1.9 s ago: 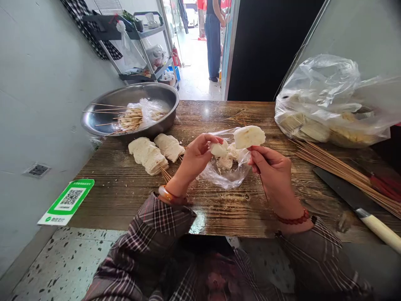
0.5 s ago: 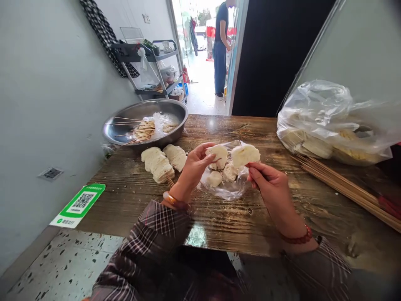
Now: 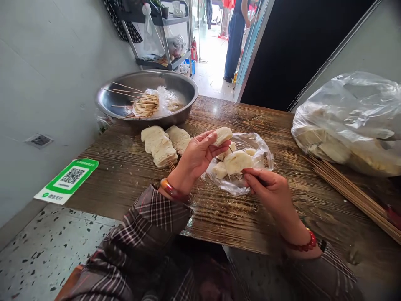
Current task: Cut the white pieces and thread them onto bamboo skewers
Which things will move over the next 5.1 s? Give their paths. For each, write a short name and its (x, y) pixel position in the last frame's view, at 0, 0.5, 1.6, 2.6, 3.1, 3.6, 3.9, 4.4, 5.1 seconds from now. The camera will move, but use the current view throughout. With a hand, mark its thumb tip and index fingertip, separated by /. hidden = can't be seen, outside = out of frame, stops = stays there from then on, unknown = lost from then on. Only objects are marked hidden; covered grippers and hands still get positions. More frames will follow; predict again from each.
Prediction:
bamboo skewer with white bun slice: (239, 162) (238, 162) (238, 162) (246, 162) (247, 162) (248, 164) (248, 164) (237, 159) (258, 155)
oval white bun slice: (222, 135) (224, 138) (228, 141) (232, 144) (234, 147) (236, 149) (235, 149) (225, 142) (251, 137)
left hand: (218, 133)/(221, 134) (223, 135)/(223, 135) (233, 142)/(228, 136) (236, 143)/(241, 138) (238, 145)/(243, 145) (241, 148)/(245, 151) (239, 146)/(244, 150) (228, 138)/(232, 139) (232, 135)/(237, 137)
right hand: (245, 176)/(240, 173) (244, 176)/(240, 173) (242, 174)/(238, 172) (250, 173)/(247, 177) (250, 173)/(246, 179) (249, 172)/(248, 182) (248, 173)/(246, 181) (246, 174)/(240, 171) (259, 166)/(255, 167)

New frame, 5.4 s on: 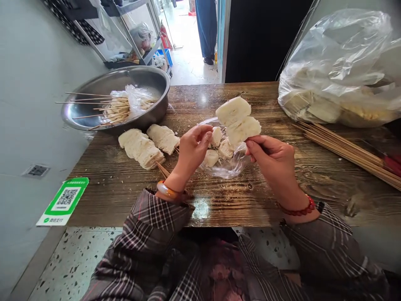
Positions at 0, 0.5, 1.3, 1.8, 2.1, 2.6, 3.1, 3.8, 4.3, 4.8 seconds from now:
small white bun slice: (216, 135) (212, 134) (203, 130) (202, 135) (201, 135) (202, 135) (202, 132) (202, 130) (207, 136) (201, 136)
left hand: (213, 132)/(214, 131) (214, 141)/(210, 133) (199, 132)/(200, 123) (203, 131)/(205, 131) (202, 137)/(198, 134) (199, 142)/(199, 148) (197, 135)/(194, 133) (197, 132)/(198, 128) (204, 142)/(207, 135) (196, 143)/(201, 134)

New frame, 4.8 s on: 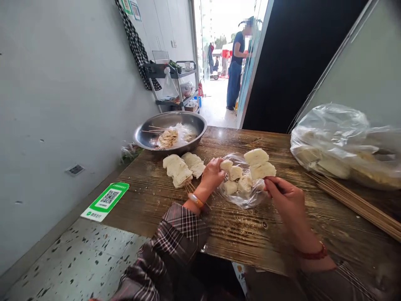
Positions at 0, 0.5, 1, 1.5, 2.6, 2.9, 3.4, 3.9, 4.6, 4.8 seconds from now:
bamboo skewer with white bun slice: (263, 171) (263, 169) (253, 179) (247, 182) stops
oval white bun slice: (256, 156) (257, 155) (244, 166) (237, 171) (238, 171) (237, 171) (238, 170) (238, 170) (242, 170) (243, 171)
small white bun slice: (226, 166) (229, 161) (226, 156) (220, 154) (223, 154) (225, 157) stops
left hand: (222, 170)/(226, 164) (226, 166)/(229, 160) (225, 155)/(225, 152) (224, 153)/(222, 151) (228, 156)/(223, 151) (230, 158)/(225, 153) (234, 161)/(228, 155) (216, 149)/(224, 149) (229, 156)/(230, 151) (222, 152)/(229, 151)
right hand: (266, 180)/(263, 181) (266, 180)/(263, 180) (258, 188)/(256, 188) (253, 191)/(250, 192) (253, 190)/(250, 191) (253, 190)/(250, 191) (252, 189)/(250, 191) (251, 190)/(250, 196) (252, 189)/(253, 196) (252, 189)/(253, 197)

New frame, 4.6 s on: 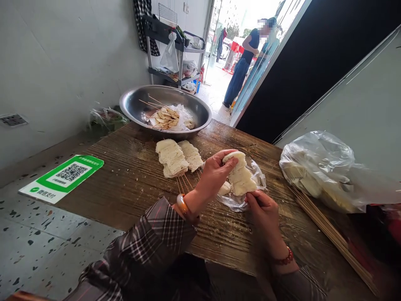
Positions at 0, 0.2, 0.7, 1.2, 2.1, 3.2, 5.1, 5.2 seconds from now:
bamboo skewer with white bun slice: (244, 186) (245, 187) (248, 188) (248, 188) (250, 189) (244, 186) (199, 160) (199, 160)
oval white bun slice: (239, 174) (240, 176) (243, 177) (245, 178) (244, 178) (237, 175) (193, 151) (193, 151)
small white bun slice: (235, 161) (237, 162) (239, 164) (241, 166) (239, 166) (232, 162) (187, 143) (187, 143)
left hand: (242, 160)/(240, 154) (237, 155)/(239, 154) (243, 162)/(244, 157) (245, 164)/(246, 160) (247, 164)/(247, 163) (240, 159)/(237, 158) (251, 190)/(263, 204) (246, 171)/(255, 182)
right hand: (246, 196)/(245, 202) (247, 196)/(246, 203) (248, 196)/(247, 203) (248, 196)/(247, 204) (250, 196)/(249, 201) (248, 194)/(245, 195) (229, 172)/(227, 168) (239, 170)/(236, 167)

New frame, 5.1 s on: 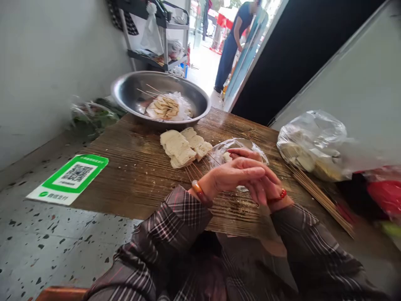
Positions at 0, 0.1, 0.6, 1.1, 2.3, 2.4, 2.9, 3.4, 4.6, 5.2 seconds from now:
thin bamboo skewer: hidden hidden hidden (301, 173) (300, 181) (312, 185) (324, 188) (282, 183) (298, 193) (274, 178)
thick white bun slice: hidden hidden hidden hidden hidden hidden hidden (244, 159) (257, 165) (251, 155)
small clear plastic bag of bun slices: (237, 159) (237, 159) (237, 159) (237, 159) (244, 164) (244, 164) (250, 167) stops
left hand: (268, 168)/(276, 179) (260, 151)/(267, 161) (244, 139)/(240, 146) (246, 143)/(241, 145) (240, 144)/(241, 149) (241, 144)/(241, 149) (246, 149)/(244, 153) (245, 147)/(242, 151) (257, 168)/(255, 163) (250, 150)/(248, 150)
right hand: (236, 156)/(232, 153) (245, 153)/(241, 151) (320, 168)/(313, 166) (300, 171)/(296, 169) (257, 178)/(261, 179) (263, 182)/(272, 186) (290, 168)/(280, 167) (277, 156)/(269, 156) (290, 161)/(278, 163) (263, 175)/(254, 168)

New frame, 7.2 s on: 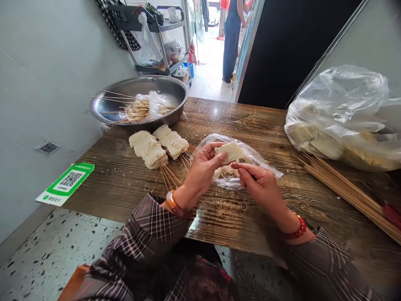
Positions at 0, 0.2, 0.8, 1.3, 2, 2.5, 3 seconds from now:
thick white bun slice: (229, 153) (230, 153) (228, 159) (232, 161) (223, 154) (226, 156) (225, 152)
left hand: (230, 153)/(226, 146) (222, 146)/(224, 138) (232, 156)/(237, 152) (235, 159)/(241, 154) (224, 152)/(230, 146) (228, 153)/(233, 149) (227, 149)/(230, 145)
right hand: (238, 171)/(230, 167) (239, 172)/(230, 168) (241, 175)/(234, 177) (241, 174)/(244, 188) (242, 173)/(234, 170) (240, 173)/(234, 171) (239, 171)/(232, 164)

